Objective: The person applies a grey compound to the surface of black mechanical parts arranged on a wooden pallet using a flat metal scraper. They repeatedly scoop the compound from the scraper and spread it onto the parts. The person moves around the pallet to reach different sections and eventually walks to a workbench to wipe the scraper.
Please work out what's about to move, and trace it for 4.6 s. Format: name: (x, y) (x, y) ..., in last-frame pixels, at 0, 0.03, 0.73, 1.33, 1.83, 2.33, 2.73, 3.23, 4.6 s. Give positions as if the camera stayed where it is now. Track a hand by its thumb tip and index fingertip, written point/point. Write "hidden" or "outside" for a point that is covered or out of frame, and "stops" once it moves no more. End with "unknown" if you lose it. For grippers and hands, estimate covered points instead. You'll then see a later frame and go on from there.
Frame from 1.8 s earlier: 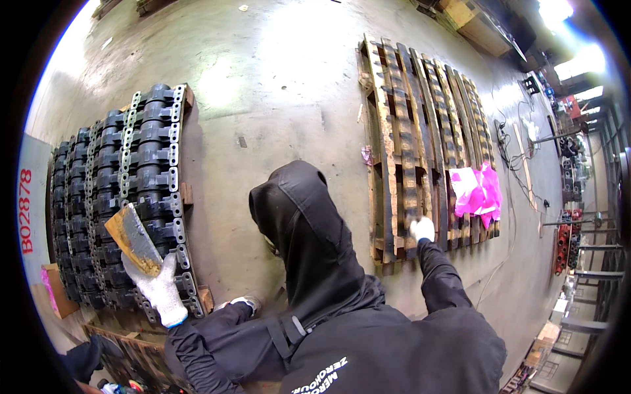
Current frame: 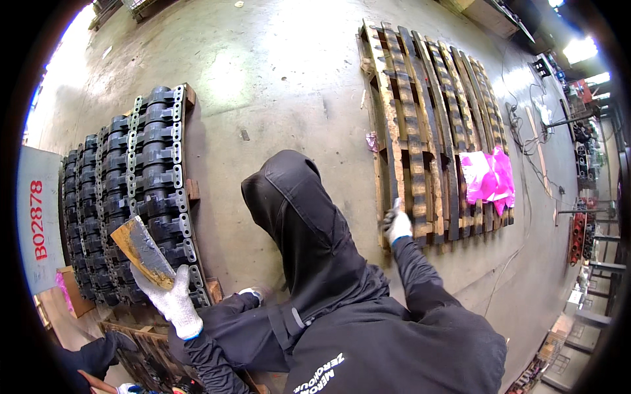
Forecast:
wide rusty scraper plate with grey compound: (143, 252) (141, 254) (133, 234) (139, 237) (144, 240) (148, 246) (150, 249) (155, 249) (131, 243)
small flat metal blade: (397, 204) (403, 201) (265, 66) (140, 196) (148, 202) (145, 205) (152, 212) (156, 211) (160, 241)
left hand: (181, 271)/(136, 260) (181, 271)/(135, 260) (173, 242)/(127, 245) (154, 254)/(140, 243) (155, 258)/(144, 241) (145, 259)/(148, 249) (148, 263)/(151, 254) (153, 262)/(158, 255) (141, 255)/(137, 248)
right hand: (396, 207)/(393, 213) (399, 205)/(396, 211) (285, 92)/(273, 82) (145, 195)/(145, 193) (157, 200)/(154, 196) (152, 204)/(156, 201) (159, 212)/(163, 213) (163, 213)/(169, 214) (164, 239)/(173, 250)

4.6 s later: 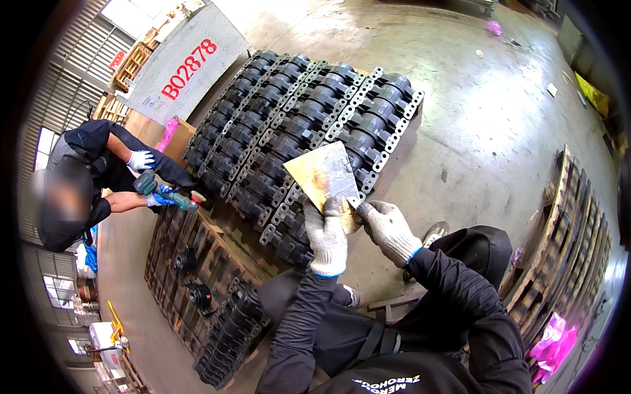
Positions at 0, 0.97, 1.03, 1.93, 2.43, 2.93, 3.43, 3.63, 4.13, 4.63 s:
wide rusty scraper plate with grey compound: (327, 181) (329, 180) (330, 179) (321, 181) (333, 184) (360, 167) (380, 161) (377, 166) (352, 149) (338, 150)
small flat metal blade: (356, 204) (359, 197) (360, 197) (350, 201) (371, 208) (389, 189) (394, 180) (393, 177) (388, 168) (383, 158)
left hand: (332, 199)/(324, 188) (338, 197)/(331, 191) (339, 197)/(331, 190) (329, 196)/(319, 189) (343, 201)/(327, 189) (365, 184)/(352, 174) (385, 185)/(374, 182) (386, 192)/(372, 185) (362, 173)/(349, 167) (338, 163)/(335, 151)
right hand: (364, 207)/(359, 220) (368, 199)/(366, 211) (368, 199)/(366, 212) (358, 200)/(357, 215) (378, 206)/(372, 222) (398, 193)/(393, 209) (402, 181)/(399, 194) (404, 170)/(404, 184) (401, 142)/(402, 161) (393, 160)/(387, 171)

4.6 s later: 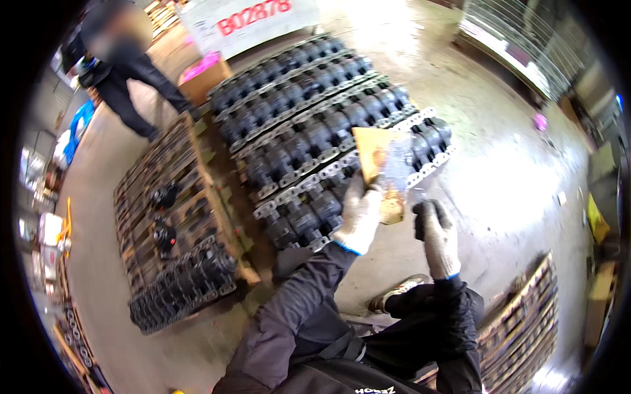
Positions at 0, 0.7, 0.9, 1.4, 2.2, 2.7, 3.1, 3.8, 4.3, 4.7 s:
wide rusty scraper plate with grey compound: (384, 170) (366, 176) (364, 173) (373, 177) (376, 179) (379, 181) (378, 181) (386, 186) (395, 189) (379, 175)
small flat metal blade: (418, 197) (405, 199) (396, 205) (395, 203) (394, 200) (396, 201) (392, 201) (399, 202) (414, 194) (395, 206)
left hand: (379, 182)/(379, 169) (359, 183)/(357, 171) (357, 182)/(356, 171) (368, 194)/(367, 182) (377, 198)/(371, 189) (379, 200)/(372, 189) (379, 200)/(371, 187) (388, 205)/(379, 193) (390, 204)/(383, 193) (381, 195)/(373, 185)
right hand: (426, 203)/(415, 209) (408, 212)/(401, 210) (404, 214)/(396, 215) (403, 209)/(392, 217) (402, 206)/(391, 209) (404, 208)/(391, 216) (401, 208)/(391, 210) (407, 205)/(395, 212) (420, 202)/(408, 212) (403, 213)/(394, 225)

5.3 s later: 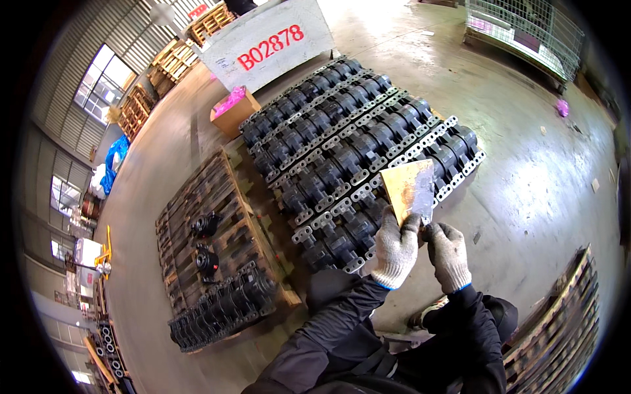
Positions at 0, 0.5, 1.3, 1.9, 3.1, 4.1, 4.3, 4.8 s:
wide rusty scraper plate with grey compound: (411, 194) (415, 192) (413, 194) (420, 192) (411, 206) (392, 196) (400, 199) (393, 197)
small flat metal blade: (426, 221) (429, 219) (428, 221) hidden (441, 210) (430, 219) (432, 219) (421, 222)
left hand: (417, 214)/(406, 207) (418, 213)/(410, 208) (416, 216)/(409, 203) (420, 213)/(411, 206) (401, 204)/(402, 195) (383, 201)/(380, 192) (391, 204)/(389, 195) (385, 204)/(382, 196)
right hand: (433, 226)/(424, 237) (435, 223)/(427, 234) (438, 224)/(429, 231) (439, 220)/(433, 232) (450, 225)/(451, 208) (446, 233)/(444, 220) (449, 235)/(444, 221) (434, 248)/(430, 229)

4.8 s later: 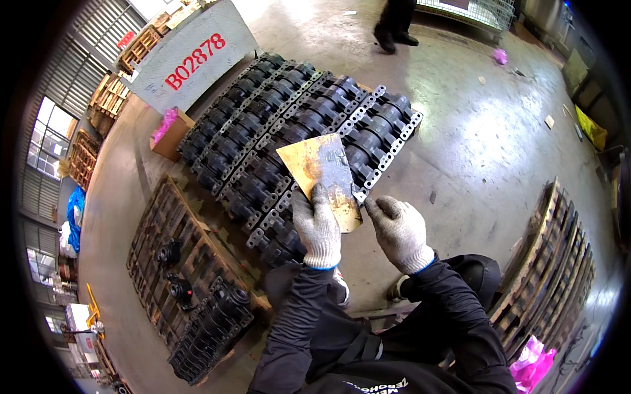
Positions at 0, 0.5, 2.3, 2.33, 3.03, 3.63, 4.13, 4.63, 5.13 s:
wide rusty scraper plate with grey compound: (324, 179) (320, 178) (216, 247) stops
small flat metal blade: (360, 196) (367, 201) (217, 168) (218, 169) stops
left hand: (316, 187)/(314, 181) (308, 187)/(305, 177) (208, 255)/(214, 255) stops
right hand: (381, 219)/(371, 202) (383, 206)/(373, 205) (218, 168)/(222, 166) (218, 168)/(223, 167) (220, 169)/(227, 168) (220, 171)/(229, 171) stops

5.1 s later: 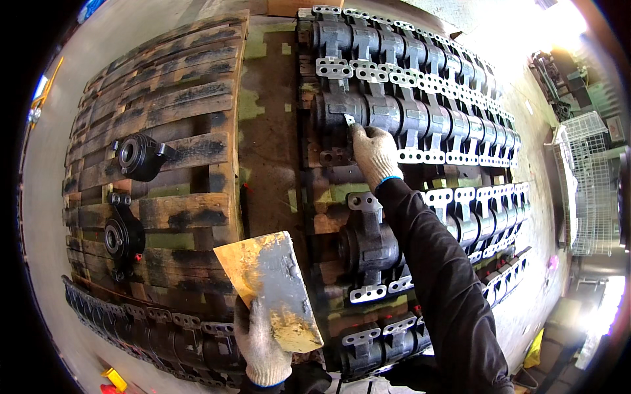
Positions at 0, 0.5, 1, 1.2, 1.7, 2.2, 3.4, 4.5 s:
small flat metal blade: (350, 120) (352, 121) (360, 122) (353, 120) (351, 117) (349, 118) (347, 133) (345, 142)
left hand: (255, 302)/(253, 285) (251, 302)/(252, 287) (251, 304)/(251, 286) (250, 304)/(250, 287) (250, 304)/(250, 289) (248, 303)/(251, 288) (246, 303)/(248, 287) (239, 302)/(244, 288)
right hand: (357, 125)/(359, 137) (359, 126)/(360, 134) (368, 126)/(369, 131) (362, 125)/(364, 133) (360, 123)/(360, 132) (358, 124)/(359, 133) (357, 136)/(359, 143) (353, 146)/(360, 151)

